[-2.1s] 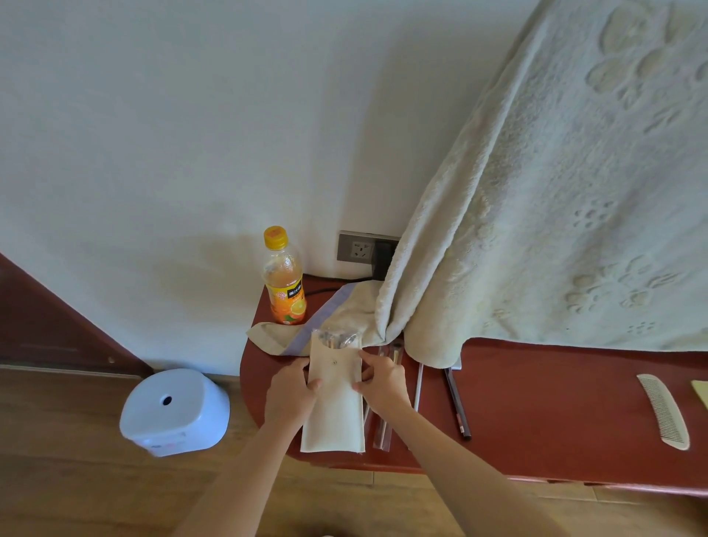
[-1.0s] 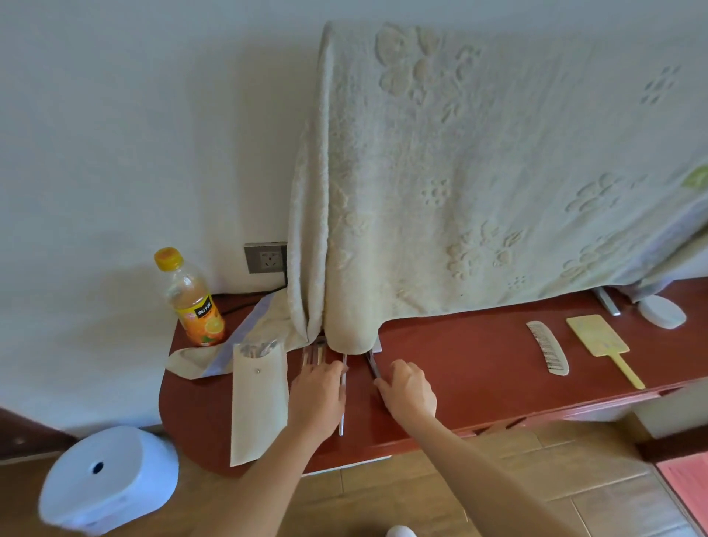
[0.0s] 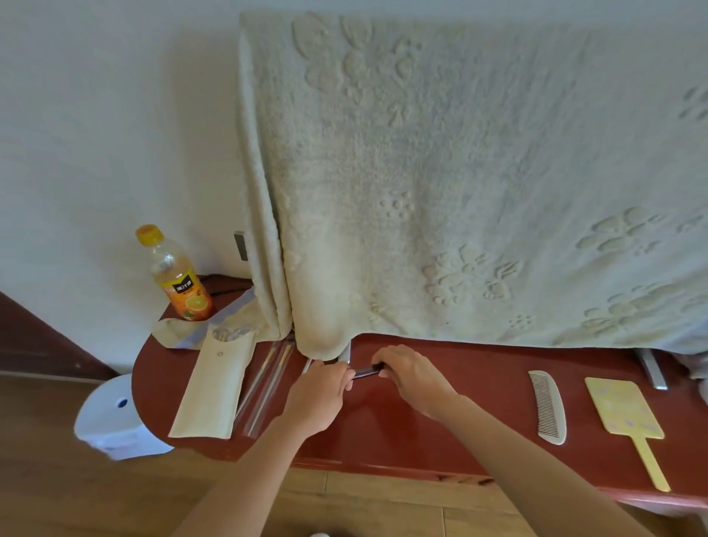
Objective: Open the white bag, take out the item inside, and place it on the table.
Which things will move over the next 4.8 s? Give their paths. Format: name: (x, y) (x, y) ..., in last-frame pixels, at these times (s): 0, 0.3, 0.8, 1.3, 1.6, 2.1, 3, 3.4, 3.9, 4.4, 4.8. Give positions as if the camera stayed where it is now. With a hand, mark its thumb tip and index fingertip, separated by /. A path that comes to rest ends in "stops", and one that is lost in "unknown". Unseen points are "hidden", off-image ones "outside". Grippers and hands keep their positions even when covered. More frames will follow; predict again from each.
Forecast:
black makeup pen: (376, 370) (372, 364) (401, 367) (368, 382) (360, 385) (353, 382) (309, 359) stops
dark pen cap: (356, 374) (356, 372) (323, 375) (329, 383) (334, 380) (337, 387) (335, 392) stops
thin pale pink makeup pencil: (306, 367) (306, 367) (306, 367) (306, 367) (306, 367) (306, 367) (311, 394) (319, 369) (340, 379) (341, 372) (351, 376)
small silver pencil cap: hidden hidden hidden hidden hidden hidden (315, 362) (312, 361) (313, 374) (303, 363) (295, 382)
left hand: (345, 369)/(346, 390) (344, 367)/(342, 389) (328, 375)/(325, 370) (338, 378)/(323, 376) (340, 373)/(326, 375) (335, 381)/(321, 383) (311, 379)/(313, 402) (297, 360)/(290, 353) (319, 375)/(320, 373) (300, 363)/(302, 362) (292, 382)/(292, 377)
right hand: (382, 365)/(375, 359) (381, 363)/(375, 361) (417, 372)/(414, 367) (383, 389)/(387, 380) (378, 393)/(380, 381) (370, 396)/(381, 378) (313, 370)/(321, 379) (320, 368)/(314, 378) (326, 372)/(326, 387) (330, 376)/(343, 372) (361, 375)/(360, 370)

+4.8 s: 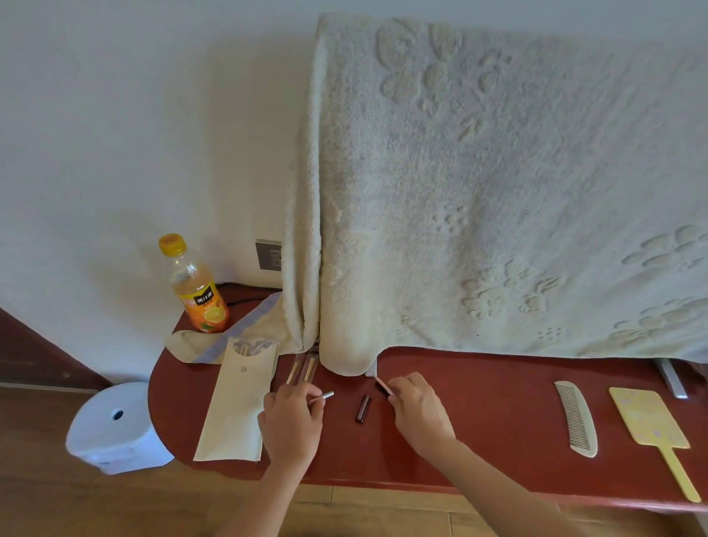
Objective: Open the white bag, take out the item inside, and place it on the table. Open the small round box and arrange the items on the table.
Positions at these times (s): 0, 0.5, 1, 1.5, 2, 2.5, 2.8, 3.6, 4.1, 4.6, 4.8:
thin pale pink makeup pencil: (392, 394) (386, 407) (382, 405) (406, 422) stops
left hand: (322, 398)/(320, 393) (333, 416)/(329, 409) (336, 422)/(329, 405) (378, 393)/(379, 371) (410, 406)/(421, 387) (526, 411)/(543, 384) (634, 419)/(648, 384) outside outside outside outside
right hand: (394, 390)/(390, 384) (395, 404)/(389, 401) (384, 394)/(388, 395) (412, 395)/(421, 381) (462, 389)/(466, 371) (582, 413)/(607, 397) outside outside outside outside outside

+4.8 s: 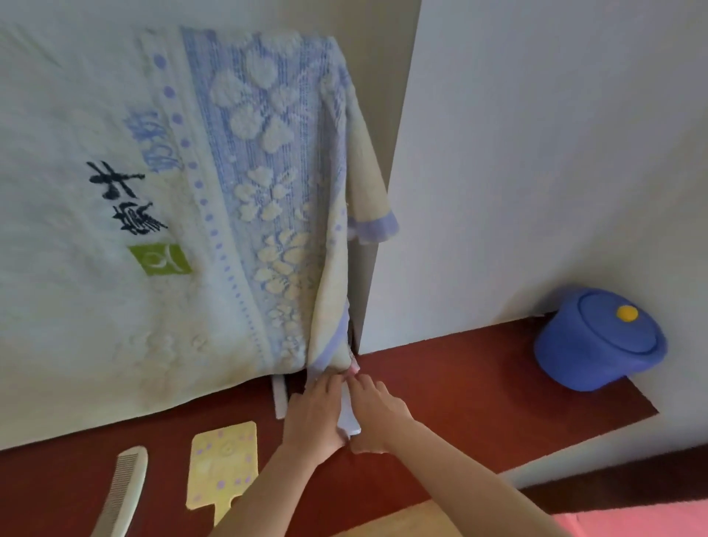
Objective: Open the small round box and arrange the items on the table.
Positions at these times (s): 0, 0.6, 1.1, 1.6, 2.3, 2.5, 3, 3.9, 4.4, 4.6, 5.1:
small round white box with lid: (347, 410) (344, 393) (327, 388) (322, 398) (323, 417) (322, 418) (318, 419) stops
left hand: (352, 426)/(345, 368) (376, 429)/(338, 371) (355, 422)/(324, 363) (344, 436)/(312, 365) (337, 447)/(316, 386) (334, 448)/(312, 388) (306, 434)/(292, 382) (227, 467)/(207, 424) outside outside outside
right hand: (349, 440)/(346, 376) (347, 426)/(343, 379) (353, 391)/(340, 360) (375, 407)/(360, 358) (378, 413)/(364, 376) (377, 413)/(363, 379) (368, 378)/(370, 360) (275, 395)/(279, 355) (106, 496)/(111, 428) outside/(23, 459) outside

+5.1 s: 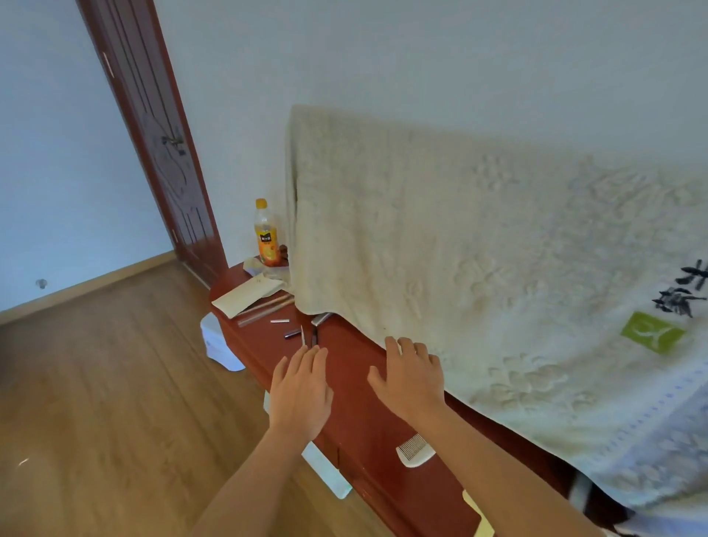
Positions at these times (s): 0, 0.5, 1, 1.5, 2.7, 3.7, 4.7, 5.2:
makeup brushes in clear sleeves: (265, 309) (265, 309) (265, 309) (265, 309) (267, 314) (281, 332) (344, 369) (344, 369)
left hand: (325, 392)/(323, 358) (261, 334)/(263, 309) (236, 328)/(240, 301) (237, 300)/(241, 278) (259, 306)/(257, 297) (290, 325)/(287, 317) (353, 360)/(349, 352) (353, 356)/(348, 350)
right hand: (372, 362)/(387, 337) (303, 310)/(325, 294) (281, 294)/(295, 276) (272, 275)/(281, 270) (288, 308)/(295, 311) (303, 326)/(306, 324) (360, 360)/(365, 361) (364, 359)/(366, 361)

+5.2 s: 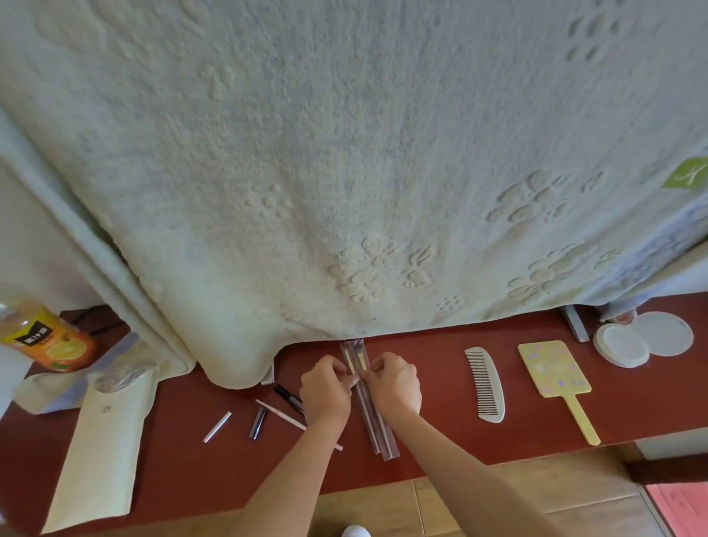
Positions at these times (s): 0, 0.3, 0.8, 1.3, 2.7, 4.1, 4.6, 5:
black makeup pen: (291, 400) (291, 400) (286, 396) (301, 380) (396, 371) (391, 395) stops
dark pen cap: (258, 422) (258, 422) (258, 422) (274, 423) (386, 378) hidden (381, 386) (381, 386)
thin pale pink makeup pencil: (298, 424) (298, 424) (298, 424) (298, 424) (298, 424) (298, 424) (282, 408) (278, 403)
small silver pencil cap: (218, 426) (218, 426) (218, 426) (218, 426) (218, 426) (218, 426) (214, 415) (231, 407)
left hand: (355, 375)/(347, 375) (290, 370)/(280, 364) (252, 410)/(235, 405) (283, 418)/(265, 415) (386, 372)/(377, 357) (289, 390)/(288, 377) (214, 416)/(210, 397) (221, 407)/(225, 407)
right hand: (371, 367)/(373, 367) (332, 364)/(334, 360) (288, 393)/(300, 378) (304, 378)/(311, 375) (394, 369)/(398, 364) (328, 366)/(333, 358) (273, 402)/(285, 386) (285, 403)/(290, 392)

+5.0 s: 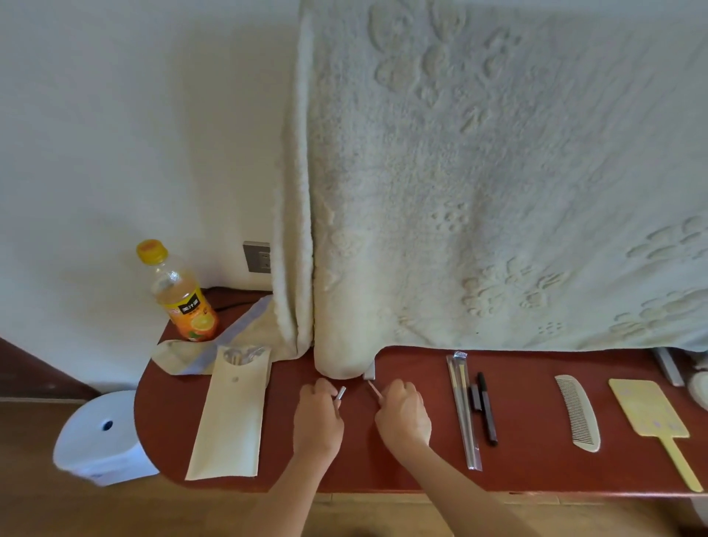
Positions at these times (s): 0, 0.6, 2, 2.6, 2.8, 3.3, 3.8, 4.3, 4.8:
thin pale pink makeup pencil: (381, 399) (425, 422) (517, 413) (514, 420) (509, 419) (497, 418) (495, 417) (499, 417) (500, 399)
small silver pencil cap: (338, 395) (417, 377) (469, 373) (491, 390) (491, 393) (481, 399) stops
left hand: (332, 394)/(335, 395) (372, 397)/(381, 380) (471, 374)/(471, 367) (508, 386)/(496, 387) (508, 390)/(495, 389) (468, 389)/(464, 379) (464, 395)/(463, 384) (466, 390)/(464, 377) (576, 410)/(543, 358)
right hand: (387, 400)/(389, 391) (424, 387)/(422, 388) (515, 381)/(510, 380) (507, 386)/(504, 387) (504, 386)/(503, 385) (491, 386)/(493, 383) (491, 388)/(490, 382) (495, 385)/(495, 380) (583, 376)/(606, 361)

